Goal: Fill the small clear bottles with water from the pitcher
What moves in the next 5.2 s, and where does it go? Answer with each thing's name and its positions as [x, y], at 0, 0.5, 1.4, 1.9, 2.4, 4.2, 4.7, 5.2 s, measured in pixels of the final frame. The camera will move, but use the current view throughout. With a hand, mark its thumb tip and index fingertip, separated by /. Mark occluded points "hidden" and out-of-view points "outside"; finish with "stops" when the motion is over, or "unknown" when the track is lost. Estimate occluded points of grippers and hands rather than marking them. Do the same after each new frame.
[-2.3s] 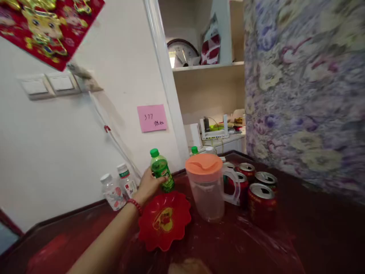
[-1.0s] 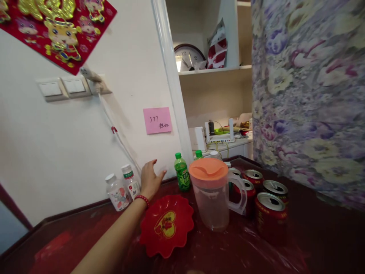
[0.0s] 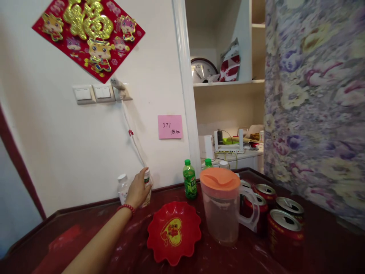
small clear bottle with green neck band: [146, 190] [136, 194] [147, 207] [153, 211] [153, 210] [166, 213] stops
white bottle cap: [146, 172] [140, 176] [161, 202] [171, 212] [165, 216] hidden hidden hidden
left hand: [149, 183]/[148, 169] [143, 185]/[139, 173] [158, 212]/[169, 192] [161, 216]/[177, 197] [159, 216]/[175, 196] [169, 202]/[166, 188] stops

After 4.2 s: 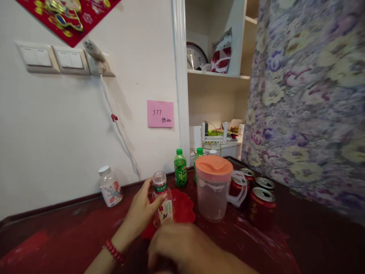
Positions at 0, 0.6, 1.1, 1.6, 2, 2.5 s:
clear pitcher with orange lid: [213, 188] [213, 188] [213, 188] [205, 185] [204, 186] [194, 193]
left hand: [164, 191]/[159, 178] [162, 188]/[156, 179] [163, 189]/[158, 178] [164, 192]/[158, 176] [164, 193]/[158, 175] [165, 199]/[161, 177]
right hand: outside/[150, 271] [226, 159]/[227, 161] [232, 159]/[230, 166] [233, 171]/[226, 177] [232, 168]/[230, 183] [231, 159]/[235, 174]

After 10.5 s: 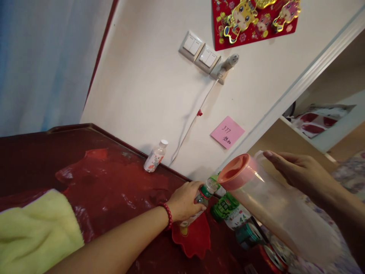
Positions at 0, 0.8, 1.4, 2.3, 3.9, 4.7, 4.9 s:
clear pitcher with orange lid: [277, 208] [277, 207] [275, 207] [273, 206] [270, 207] [246, 232] [246, 235]
right hand: [264, 152]/[262, 160] [265, 151]/[262, 162] [263, 151]/[260, 161] [263, 151]/[261, 162] [259, 152]/[258, 161] [297, 222]/[290, 244] [298, 234]/[287, 252]

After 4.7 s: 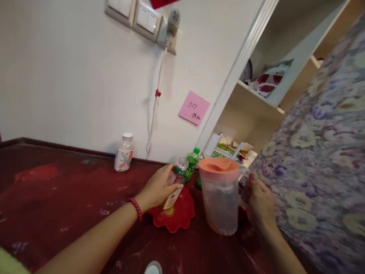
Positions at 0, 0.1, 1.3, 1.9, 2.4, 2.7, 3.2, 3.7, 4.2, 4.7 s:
white bottle cap: [153, 269] [153, 269] [153, 269] [154, 269] [197, 159] [184, 157] stops
clear pitcher with orange lid: [220, 195] [221, 197] [234, 200] stops
right hand: [252, 172]/[251, 191] [255, 181]/[251, 198] [245, 239]/[239, 237] outside/[145, 257] [194, 163]/[194, 155] [183, 158]/[185, 155] [183, 161]/[184, 158] [188, 160]/[184, 159] stops

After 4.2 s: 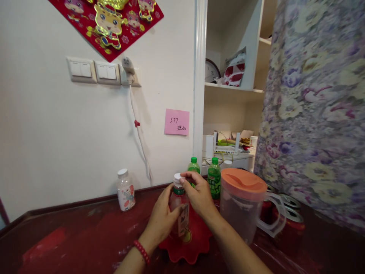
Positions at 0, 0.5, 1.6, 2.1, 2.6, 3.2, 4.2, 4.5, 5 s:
white bottle cap: [179, 178] [179, 178] [179, 180] [177, 181] [173, 184] [174, 184] [175, 183] [176, 182] [179, 180]
right hand: [182, 178]/[180, 177] [181, 179]/[180, 178] [181, 180]/[176, 175] [180, 181]/[178, 177] [180, 182]/[176, 179] [182, 183]/[176, 179] [181, 182]/[178, 179] [181, 181]/[181, 179] [176, 186]/[181, 175]

